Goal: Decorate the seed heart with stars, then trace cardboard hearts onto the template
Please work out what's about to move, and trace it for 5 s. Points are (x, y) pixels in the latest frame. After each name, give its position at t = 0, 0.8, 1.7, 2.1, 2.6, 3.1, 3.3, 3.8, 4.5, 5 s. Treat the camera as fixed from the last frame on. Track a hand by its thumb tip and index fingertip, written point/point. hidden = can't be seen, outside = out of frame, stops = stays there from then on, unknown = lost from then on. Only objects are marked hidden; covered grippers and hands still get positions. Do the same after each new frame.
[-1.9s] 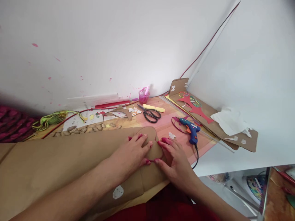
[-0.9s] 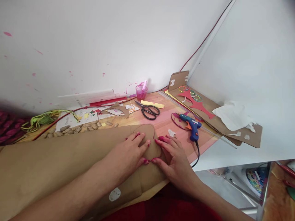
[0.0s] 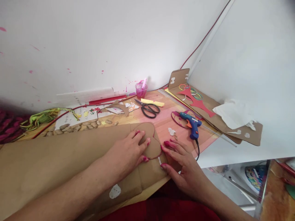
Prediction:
left hand: (144, 156)/(150, 141) (146, 158)/(150, 139) (144, 156)/(150, 141) (144, 157)/(148, 140) (143, 156)/(148, 141) (146, 159)/(150, 140) (147, 160)/(149, 140) (149, 161)/(150, 140) stops
right hand: (164, 162)/(161, 147) (151, 127)/(145, 122) (154, 125)/(148, 122) (154, 126)/(147, 122) (154, 126)/(147, 122) (152, 119)/(149, 120) (151, 90)/(151, 92) (139, 81)/(140, 81) (140, 76)/(141, 78) (138, 78)/(139, 79)

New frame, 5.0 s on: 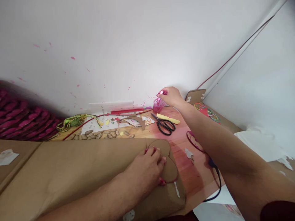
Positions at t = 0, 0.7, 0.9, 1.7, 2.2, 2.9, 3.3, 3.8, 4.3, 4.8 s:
cardboard heart template: (164, 161) (165, 160) (164, 159) (169, 168) (170, 168) (168, 164) (166, 161) (162, 157) stops
pink marker: (160, 97) (174, 114) (169, 127) (148, 143) (146, 145) (146, 142) (147, 140) (149, 137) (147, 138) (147, 136)
left hand: (164, 184)/(163, 159) (162, 177)/(164, 159) (167, 182)/(166, 160) (177, 208)/(168, 161) (179, 214)/(168, 161) (179, 217)/(168, 160) unknown
right hand: (158, 95)/(157, 96) (178, 104)/(178, 111) (168, 119)/(170, 124) (145, 140)/(149, 147) (143, 142)/(146, 149) (144, 137)/(147, 142) (146, 133)/(149, 137) (147, 130)/(151, 135) (144, 131)/(147, 136) (143, 130)/(148, 134)

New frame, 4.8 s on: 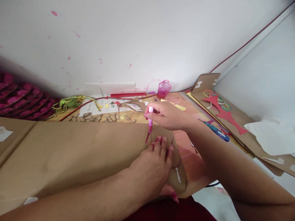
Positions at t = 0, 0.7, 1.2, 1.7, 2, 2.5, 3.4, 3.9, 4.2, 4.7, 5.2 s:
pink marker: (150, 120) (154, 117) (162, 114) (170, 113) (174, 115) (181, 118) (189, 135) (191, 144) (192, 145) (193, 143) (192, 141)
left hand: (178, 202)/(171, 148) (179, 203)/(171, 147) (177, 204)/(171, 148) (177, 202)/(171, 148) (175, 198)/(171, 148) (174, 196)/(171, 148) (169, 173)/(171, 148) (163, 161)/(170, 147) (154, 155)/(169, 146) stops
right hand: (146, 113)/(151, 119) (150, 111)/(154, 116) (161, 107)/(165, 114) (168, 109)/(170, 115) (173, 109)/(173, 116) (180, 113)/(180, 119) (186, 133)/(184, 139) (189, 142)/(188, 148) (191, 141)/(189, 147) (192, 137)/(190, 145) (193, 136)/(191, 144)

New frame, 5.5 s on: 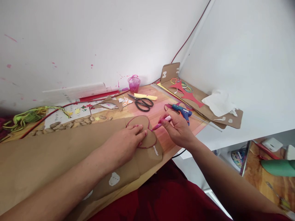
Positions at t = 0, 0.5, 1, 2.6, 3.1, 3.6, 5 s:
cardboard heart template: (142, 131) (143, 132) (143, 132) (140, 131) (136, 135) (135, 138) (138, 131)
pink marker: (162, 123) (167, 134) (167, 140) (141, 142) (129, 135) (127, 134) (131, 144)
left hand: (135, 140)/(147, 132) (136, 137)/(146, 133) (137, 138)/(146, 134) (131, 130)/(140, 132) (129, 129)/(133, 133) (128, 129)/(130, 135) (129, 132)/(140, 132)
right hand: (161, 119)/(160, 126) (167, 131)/(166, 137) (167, 137)/(167, 143) (138, 142)/(138, 145) (126, 135)/(125, 136) (124, 134)/(124, 136) (127, 146)/(128, 148)

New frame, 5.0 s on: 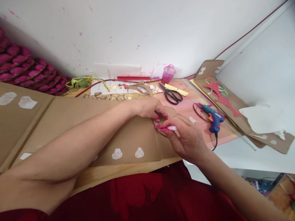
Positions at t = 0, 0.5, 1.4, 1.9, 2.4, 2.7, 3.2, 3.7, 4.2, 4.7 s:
pink marker: (166, 128) (168, 130) (177, 139) (193, 140) (198, 138) (203, 135) (210, 131) (206, 128) (198, 125) (196, 125)
left hand: (157, 118)/(167, 121) (156, 121)/(168, 121) (158, 122)/(167, 122) (158, 122)/(166, 123) (158, 122)/(167, 123) (158, 122)/(167, 123) (161, 121)/(167, 121) (160, 118)/(160, 108) (159, 127)/(161, 109) (160, 128)/(162, 110)
right hand: (163, 128)/(163, 130) (165, 130)/(163, 132) (176, 140)/(175, 142) (193, 141)/(191, 143) (199, 137)/(198, 139) (205, 133)/(202, 136) (222, 125)/(213, 128) (222, 118)/(215, 121) (211, 112)/(204, 117) (208, 113)/(201, 116)

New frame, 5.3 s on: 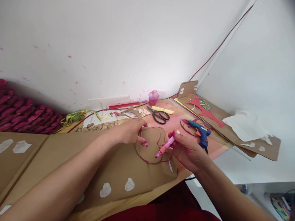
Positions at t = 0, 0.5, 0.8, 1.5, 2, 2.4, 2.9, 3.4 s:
cardboard heart template: (150, 145) (148, 146) (144, 146) (141, 148) (128, 147) (131, 145) stops
pink marker: (166, 145) (161, 143) (153, 140) (153, 141) (136, 139) (147, 138) (151, 152) (146, 163)
left hand: (147, 144)/(146, 129) (135, 129)/(135, 132) (132, 132)/(132, 136) (130, 142)/(132, 137) (124, 146)/(123, 137) (123, 156)/(125, 133) (124, 157)/(128, 136) (122, 157)/(129, 138)
right hand: (174, 131)/(169, 136) (169, 130)/(167, 134) (160, 127)/(158, 131) (157, 129)/(156, 133) (141, 123)/(143, 128) (153, 123)/(153, 128) (157, 135)/(155, 139) (153, 145)/(153, 150)

